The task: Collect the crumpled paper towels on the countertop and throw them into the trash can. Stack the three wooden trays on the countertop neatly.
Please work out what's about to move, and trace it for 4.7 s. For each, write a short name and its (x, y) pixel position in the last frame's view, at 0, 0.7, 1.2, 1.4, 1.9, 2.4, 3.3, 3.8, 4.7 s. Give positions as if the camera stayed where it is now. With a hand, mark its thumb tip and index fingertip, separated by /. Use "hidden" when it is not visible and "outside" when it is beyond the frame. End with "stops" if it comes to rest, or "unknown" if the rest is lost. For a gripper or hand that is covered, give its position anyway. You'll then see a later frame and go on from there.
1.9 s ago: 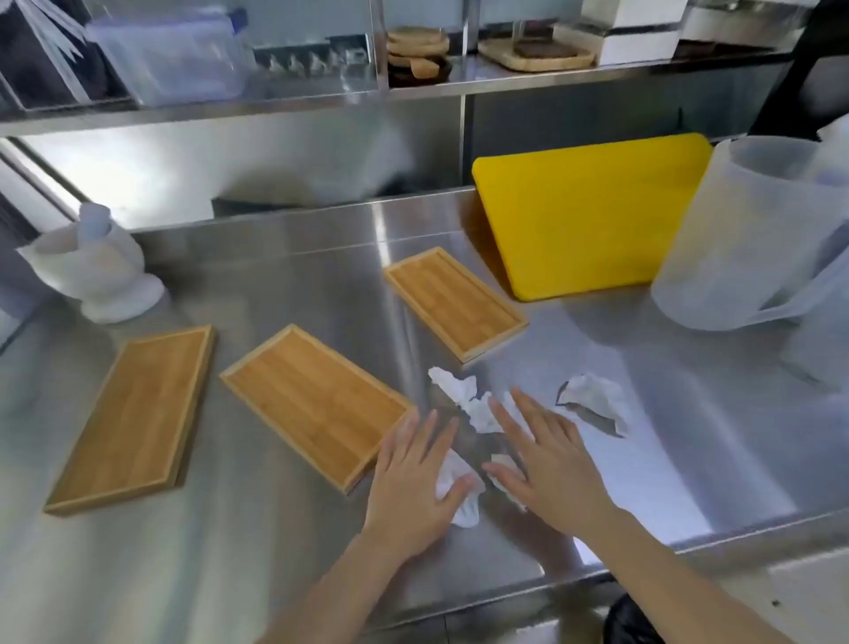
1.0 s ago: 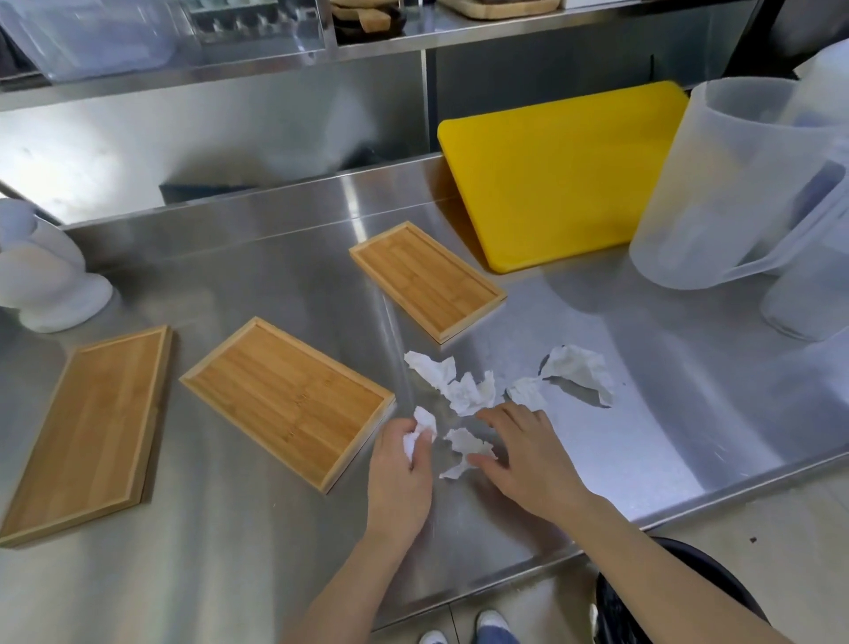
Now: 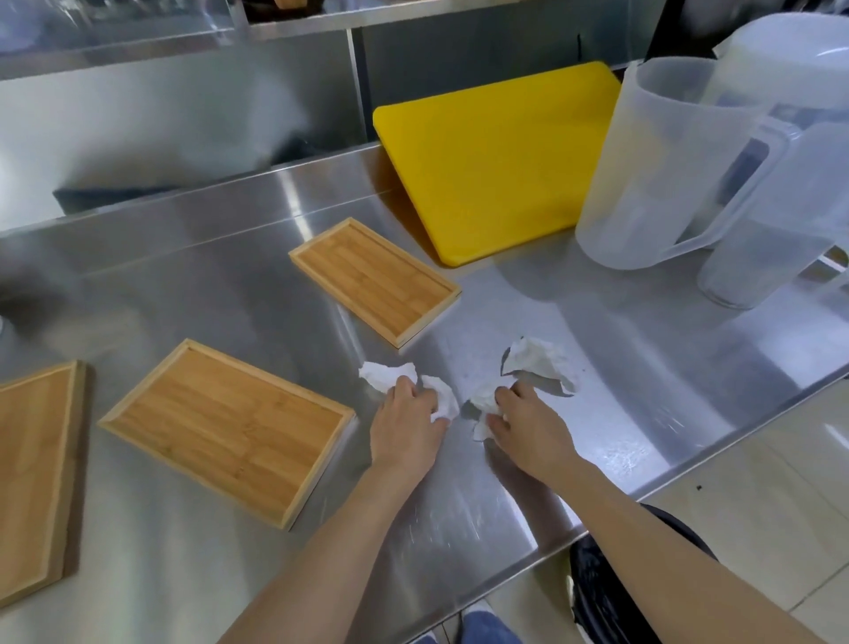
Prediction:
crumpled white paper towel: (387, 376) (399, 382) (408, 383) (442, 381) (727, 469) (744, 549) (654, 599) (654, 599) hidden
crumpled white paper towel: (540, 361) (530, 356) (570, 353) (615, 411) outside outside (687, 603) (687, 603) hidden
left hand: (442, 407)/(429, 393) (412, 371)/(379, 351) (412, 382)/(401, 395) (447, 380)/(438, 387) (741, 505)/(722, 439) (762, 562)/(745, 540) (675, 598)/(673, 554) (829, 538)/(806, 476) (325, 404)/(278, 341)
right hand: (493, 411)/(500, 402) (529, 354)/(553, 341) (562, 352)/(570, 348) (614, 391)/(605, 385) outside outside (686, 605)/(723, 573) outside (435, 388)/(459, 287)

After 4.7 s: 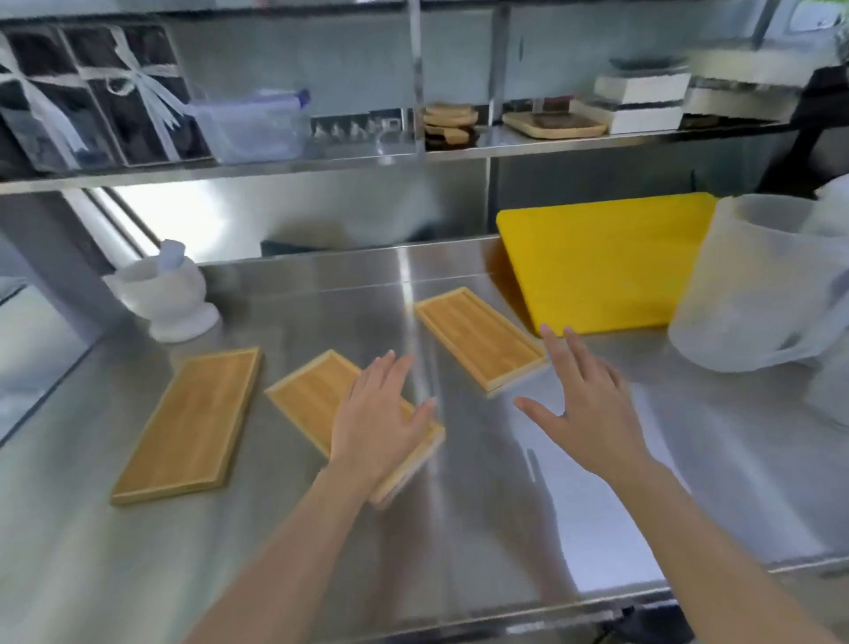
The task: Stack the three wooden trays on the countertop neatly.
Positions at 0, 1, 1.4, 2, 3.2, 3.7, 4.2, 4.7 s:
rectangular wooden tray: (342, 414) (348, 427) (365, 421) (389, 374) (473, 344) (477, 335) (465, 338) (361, 340)
rectangular wooden tray: (480, 337) (480, 337) (480, 337) (480, 337) hidden (509, 388) (500, 393) (382, 406)
left hand: (431, 393)/(408, 345) (345, 420)/(329, 426) (334, 435)/(338, 452) (359, 388)/(364, 400) (466, 354)/(465, 358) (472, 357)/(472, 344) (444, 348)/(461, 339) (321, 349)/(337, 343)
right hand: (514, 395)/(544, 330) (381, 442)/(410, 400) (391, 414)/(401, 419) (435, 365)/(435, 379) (520, 329)/(519, 340) (523, 338)/(515, 334) (512, 341)/(506, 338) (404, 355)/(395, 350)

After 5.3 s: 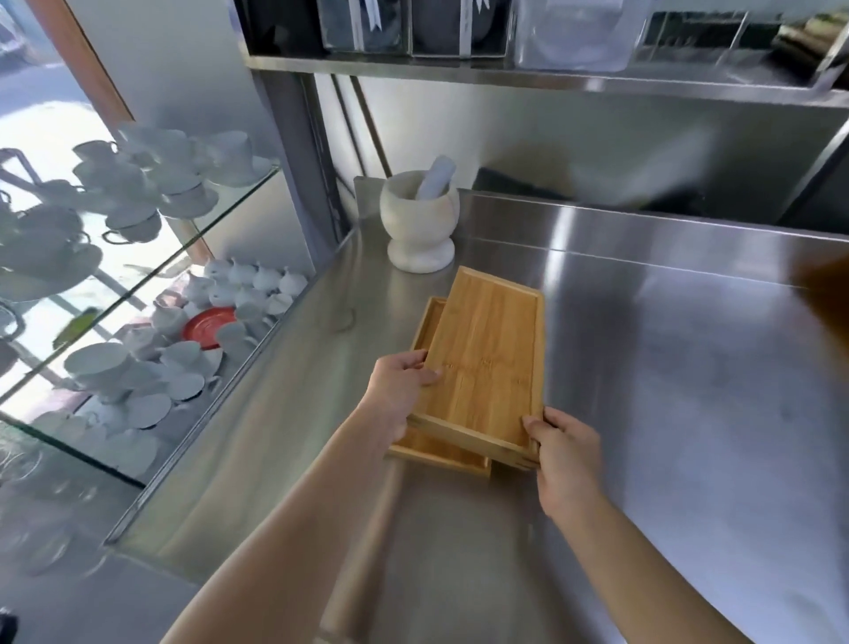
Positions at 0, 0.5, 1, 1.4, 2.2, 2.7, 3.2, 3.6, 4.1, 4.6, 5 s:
rectangular wooden tray: (483, 359) (452, 357) (451, 366) (452, 366) (445, 368) (449, 368) (449, 366) stops
rectangular wooden tray: (471, 445) (437, 443) (433, 458) stops
rectangular wooden tray: (442, 398) (442, 398) (442, 398) (442, 398) (442, 398) (442, 468) (437, 464) stops
left hand: (444, 371)/(450, 358) (406, 384)/(416, 369) (403, 396)/(414, 374) (404, 381)/(417, 366) (370, 408)/(380, 385) (392, 452)/(386, 414) (381, 439)/(384, 408) (380, 440)/(383, 408) (379, 441)/(382, 409) (354, 387)/(359, 379) (394, 382)/(411, 398)
right hand: (525, 418)/(520, 405) (481, 415)/(488, 395) (476, 436)/(488, 414) (489, 412)/(495, 390) (468, 421)/(481, 396) (474, 467)/(491, 419) (471, 456)/(478, 421) (471, 463)/(484, 421) (475, 462)/(494, 424) (499, 418)/(511, 409) (492, 416)/(488, 420)

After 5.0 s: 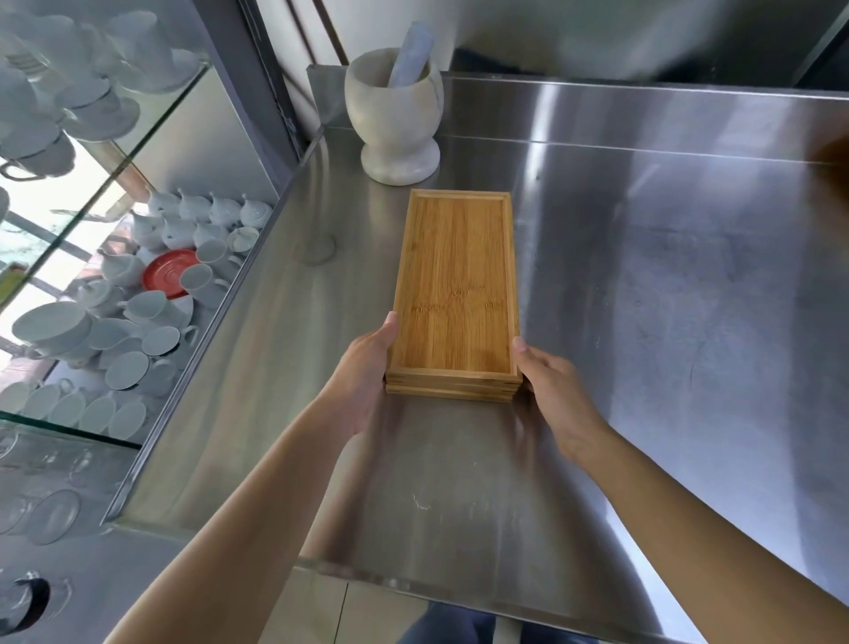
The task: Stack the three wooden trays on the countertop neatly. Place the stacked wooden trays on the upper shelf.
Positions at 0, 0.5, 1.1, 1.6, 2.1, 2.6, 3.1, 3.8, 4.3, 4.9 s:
rectangular wooden tray: (456, 283) (455, 287) (458, 279) (460, 286) (486, 266) (689, 13) outside outside outside outside
rectangular wooden tray: (452, 385) (450, 388) (453, 377) (457, 384) (483, 366) (665, 119) outside outside outside outside
rectangular wooden tray: (451, 394) (450, 395) (451, 386) (456, 392) (482, 373) (664, 125) outside outside outside outside
left hand: (396, 314)/(415, 329) (400, 307)/(410, 332) (425, 300)/(408, 326) (426, 310)/(419, 330) (448, 288)/(441, 294) (612, 27)/(605, 6) outside outside outside outside
right hand: (511, 339)/(501, 343) (508, 339)/(496, 343) (520, 336)/(502, 337) (522, 301)/(501, 304) (546, 289)/(532, 284) outside outside outside outside outside

